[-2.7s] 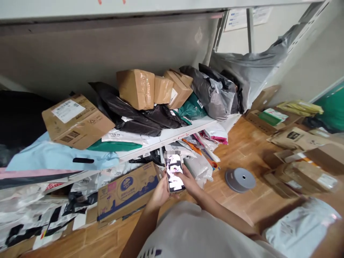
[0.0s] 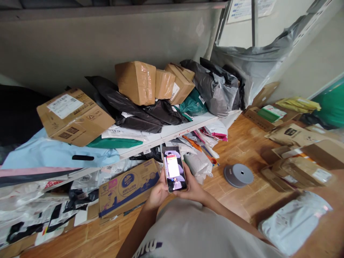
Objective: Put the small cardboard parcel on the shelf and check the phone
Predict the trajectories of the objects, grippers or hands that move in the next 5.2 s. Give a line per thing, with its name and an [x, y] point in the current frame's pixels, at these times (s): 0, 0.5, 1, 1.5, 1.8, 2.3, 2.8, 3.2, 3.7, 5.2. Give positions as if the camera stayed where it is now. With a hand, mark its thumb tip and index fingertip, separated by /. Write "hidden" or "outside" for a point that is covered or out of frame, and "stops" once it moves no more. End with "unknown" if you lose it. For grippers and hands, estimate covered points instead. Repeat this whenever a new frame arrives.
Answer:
left hand: [167, 187]/[169, 162] [168, 186]/[170, 162] [168, 185]/[170, 162] [169, 185]/[172, 160] [170, 184]/[172, 159] [169, 183]/[166, 158] [168, 183]/[169, 157] [169, 184]/[169, 158] [167, 186]/[170, 160] [174, 181]/[170, 161]
right hand: [175, 194]/[181, 161] [183, 178]/[182, 162] [183, 176]/[181, 161] [180, 179]/[185, 158] [178, 181]/[177, 162] [186, 170]/[188, 172] [181, 183]/[178, 166] [180, 176]/[176, 159] [179, 185]/[172, 171] [177, 166]/[175, 163]

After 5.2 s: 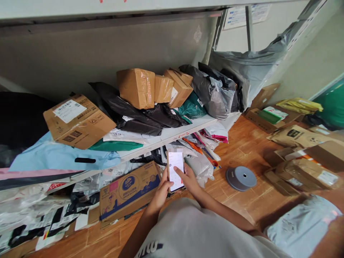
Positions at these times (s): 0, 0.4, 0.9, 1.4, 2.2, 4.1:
smartphone: [176, 171] [173, 171] [172, 171] [172, 172] [174, 172] [176, 163]
left hand: [173, 182]/[169, 163] [168, 182]/[167, 164] [168, 176]/[166, 164] [166, 179]/[167, 165] [168, 182]/[169, 165] [169, 166]/[169, 159]
right hand: [176, 168]/[174, 165] [180, 174]/[174, 167] [177, 180]/[173, 166] [179, 179]/[173, 167] [180, 163]/[176, 172] [183, 155]/[175, 157]

